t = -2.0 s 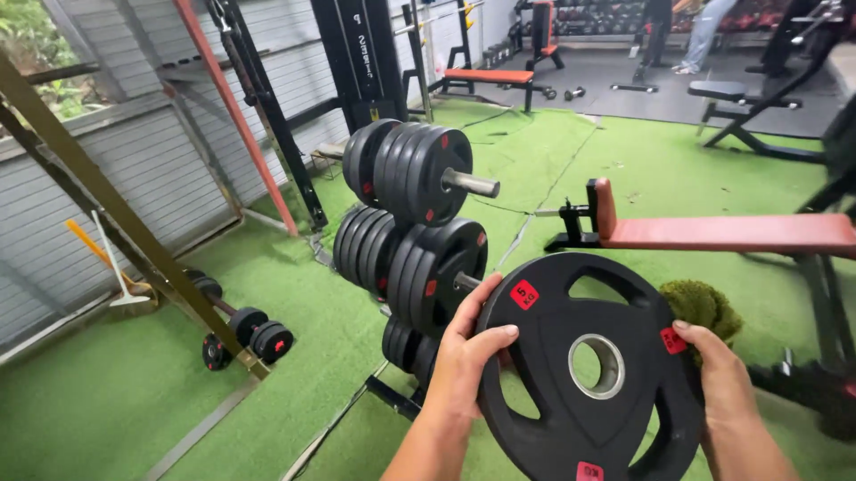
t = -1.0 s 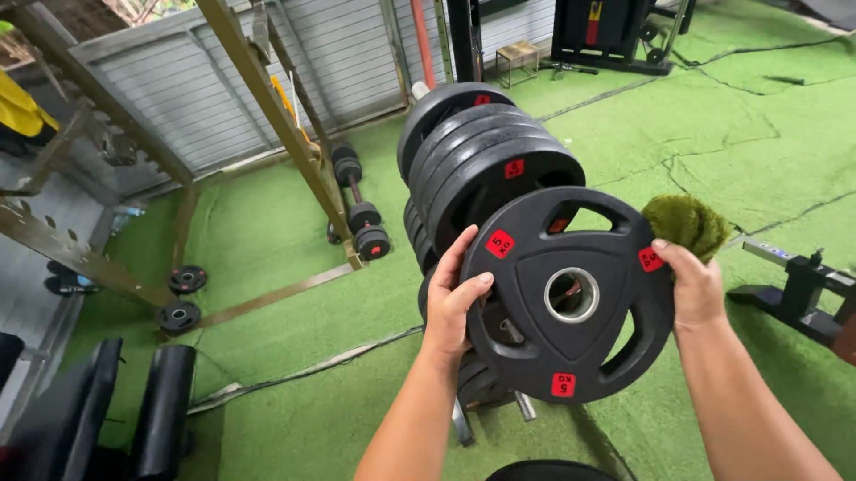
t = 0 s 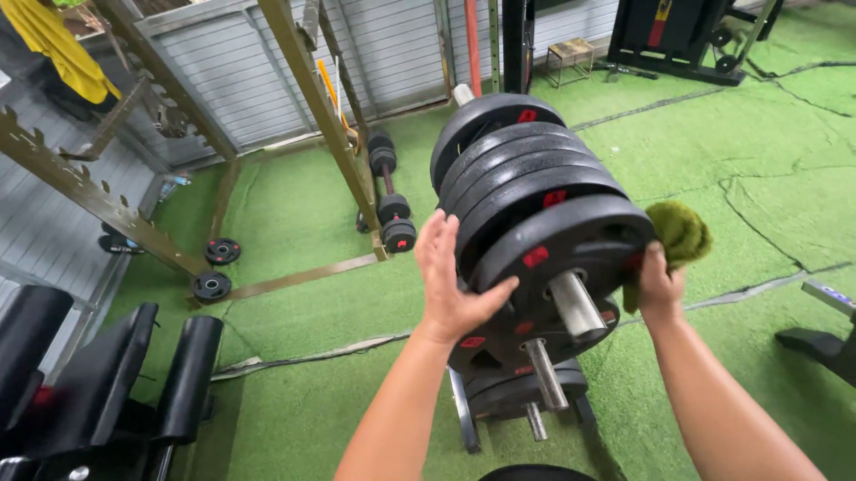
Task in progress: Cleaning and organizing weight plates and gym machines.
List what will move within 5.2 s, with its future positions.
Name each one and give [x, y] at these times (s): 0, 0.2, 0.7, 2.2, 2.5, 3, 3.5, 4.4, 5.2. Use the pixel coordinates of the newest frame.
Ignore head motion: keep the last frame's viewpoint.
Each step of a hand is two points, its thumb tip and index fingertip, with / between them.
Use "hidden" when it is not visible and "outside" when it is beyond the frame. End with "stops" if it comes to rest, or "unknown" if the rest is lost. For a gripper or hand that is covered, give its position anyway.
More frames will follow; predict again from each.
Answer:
black 5 kg weight plate: [562, 271] [549, 260] [534, 276] [525, 261] [485, 284] [466, 249] [448, 243] stops
olive green cloth: [675, 238] [658, 233] [574, 232] [619, 281] [512, 235] [529, 258] [490, 228] [479, 226] [482, 224]
left hand: [512, 280]/[456, 221] [497, 260]/[434, 208] [519, 274]/[488, 213] [495, 243]/[455, 194] [470, 161]/[477, 168] [466, 173]/[432, 151] [458, 173]/[429, 156] [455, 169]/[423, 146] [447, 165]/[417, 143]
right hand: [654, 243]/[654, 223] [643, 236]/[633, 219] [526, 250]/[523, 209] [614, 259]/[612, 247] [504, 252]/[506, 219] [523, 297]/[518, 279] [492, 257]/[495, 230] [470, 247]/[483, 221] [492, 232]/[483, 219]

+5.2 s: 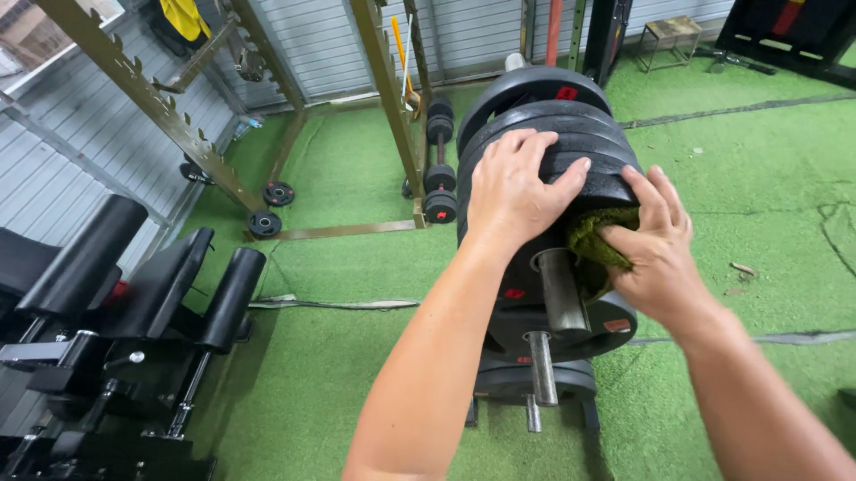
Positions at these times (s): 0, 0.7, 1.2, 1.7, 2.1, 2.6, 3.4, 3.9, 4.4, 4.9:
olive green cloth: [599, 243] [637, 266] [633, 211] [588, 188] [648, 226] [665, 241] [577, 200] [600, 201] [653, 233] [612, 206]
left hand: [583, 165]/[551, 135] [569, 161]/[543, 134] [561, 160]/[545, 132] [561, 162]/[542, 132] [567, 160]/[546, 130] [571, 162]/[551, 128] [542, 154]/[545, 134] stops
right hand: [609, 255]/[601, 237] [641, 285]/[643, 264] [607, 222]/[640, 196] [572, 202]/[591, 171] [624, 215]/[650, 191] [642, 231]/[666, 208] [569, 215]/[585, 181] [586, 201]/[607, 173] [632, 218]/[655, 195] [596, 218]/[623, 191]

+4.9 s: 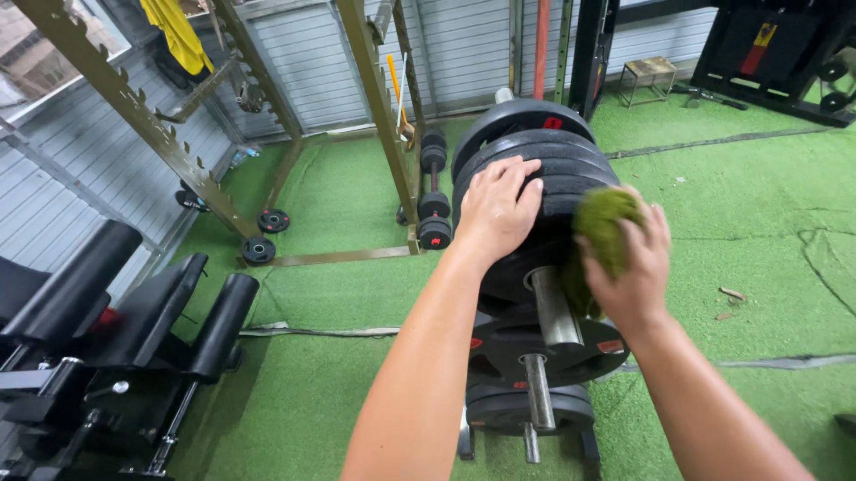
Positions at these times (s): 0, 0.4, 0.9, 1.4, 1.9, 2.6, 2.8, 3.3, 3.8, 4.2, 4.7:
black 5 kg weight plate: [543, 270] [549, 268] [557, 273] [552, 269] [556, 269] [557, 278] [560, 276] [561, 281] [562, 288] [562, 313] [543, 321]
olive green cloth: [602, 234] [602, 224] [652, 265] [599, 227] [627, 226] [575, 222] [660, 246] [654, 252] [645, 247] [695, 326] [644, 353]
left hand: [539, 184]/[537, 162] [542, 183]/[542, 160] [546, 186]/[544, 164] [559, 181]/[543, 164] [552, 180]/[552, 162] [555, 186]/[559, 166] [550, 184]/[554, 164] [553, 185]/[556, 164] [555, 197]/[561, 178] [496, 231]/[499, 203] [560, 236]/[545, 206]
right hand: [587, 244]/[611, 220] [589, 233]/[607, 208] [627, 257]/[654, 239] [592, 240]/[607, 213] [597, 236]/[625, 212] [578, 247]/[586, 211] [634, 240]/[654, 223] [631, 246]/[647, 227] [620, 261]/[640, 237] [692, 306]/[685, 294] [638, 354]/[649, 334]

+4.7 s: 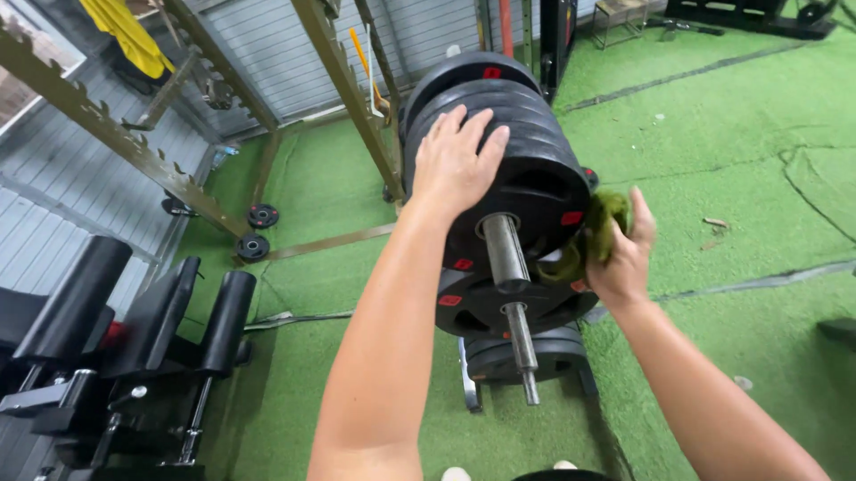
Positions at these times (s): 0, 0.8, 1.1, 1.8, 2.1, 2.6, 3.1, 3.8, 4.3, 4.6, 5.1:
black 5 kg weight plate: [502, 222] [462, 195] [427, 180] [435, 162] [430, 166] [447, 166] [468, 166] [448, 175] [424, 146] stops
olive green cloth: [597, 234] [536, 200] [534, 196] [506, 200] [541, 194] [473, 260] [465, 224] [567, 215] [537, 275] [546, 271] [512, 199]
left hand: [502, 137]/[485, 113] [510, 144]/[485, 110] [508, 136]/[479, 106] [511, 136]/[484, 107] [509, 134]/[482, 105] [512, 140]/[489, 109] [512, 144]/[488, 112] [507, 142]/[482, 114] [491, 156]/[493, 133] [533, 238]/[550, 150] [498, 166]/[517, 159]
right hand: [591, 236]/[599, 215] [497, 229]/[492, 208] [485, 216]/[489, 203] [455, 242]/[453, 224] [521, 210]/[525, 202] [467, 265]/[483, 247] [435, 238]/[447, 217] [525, 233]/[524, 218] [556, 257]/[542, 241] [541, 207]/[534, 176] [553, 226]/[548, 212]

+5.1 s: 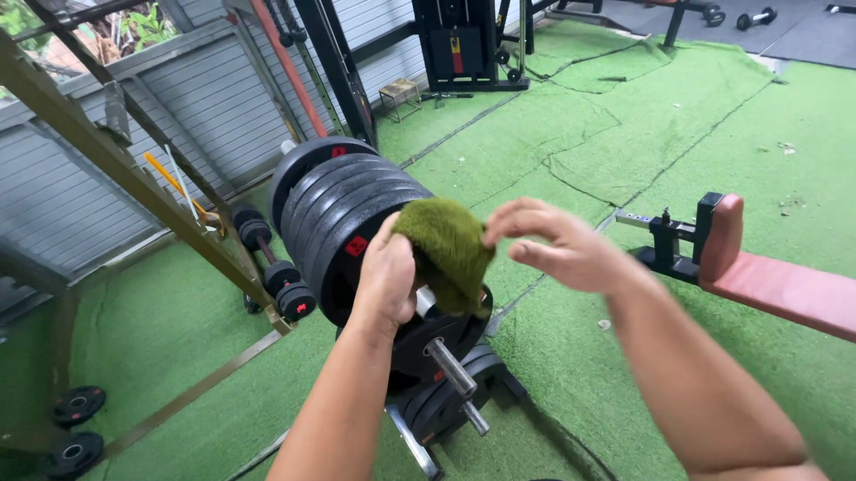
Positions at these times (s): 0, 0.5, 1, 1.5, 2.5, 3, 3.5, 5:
black 5 kg weight plate: [399, 271] [388, 258] [381, 265] [382, 259] [393, 256] [412, 257] [529, 253] [529, 253]
olive green cloth: [444, 251] [467, 153] [359, 178] [379, 168] [452, 177] [368, 163] [367, 151] [442, 322]
left hand: [419, 225]/[433, 212] [395, 214]/[366, 183] [385, 228]/[308, 177] [389, 228]/[323, 179] [401, 223]/[330, 175] [405, 230]/[324, 168] [372, 178]/[340, 123] [500, 228]/[497, 170]
right hand: [508, 272]/[490, 257] [488, 172]/[482, 123] [361, 183]/[372, 166] [377, 178]/[389, 161] [455, 165]/[446, 163] [373, 182]/[369, 149] [350, 192]/[345, 158] [457, 360]/[448, 351]

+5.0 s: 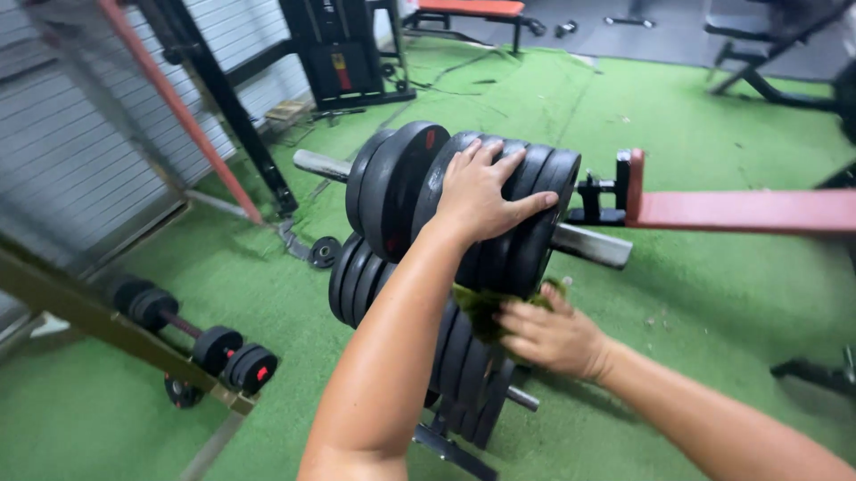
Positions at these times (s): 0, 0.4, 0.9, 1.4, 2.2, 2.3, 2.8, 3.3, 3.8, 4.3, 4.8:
olive green cloth: [492, 313] [538, 218] [505, 303] [578, 173] [594, 145] [594, 141] [566, 175] [586, 147] [601, 148] [572, 182] [578, 177]
left hand: [552, 206]/[519, 153] [537, 194]/[574, 168] [519, 224]/[514, 124] [518, 245]/[517, 136] [533, 251]/[530, 144] [535, 250]/[531, 144] [567, 233]/[534, 139] [558, 250]/[539, 141] [553, 256]/[537, 144] [564, 245]/[539, 138] [572, 235]/[539, 139]
right hand: [521, 344]/[508, 338] [527, 239]/[532, 208] [516, 337]/[508, 313] [563, 185]/[578, 160] [596, 139]/[596, 134] [606, 128]/[598, 132] [571, 184]/[574, 163] [590, 152]/[590, 138] [623, 138]/[609, 140] [580, 182]/[574, 165] [588, 176]/[584, 158]

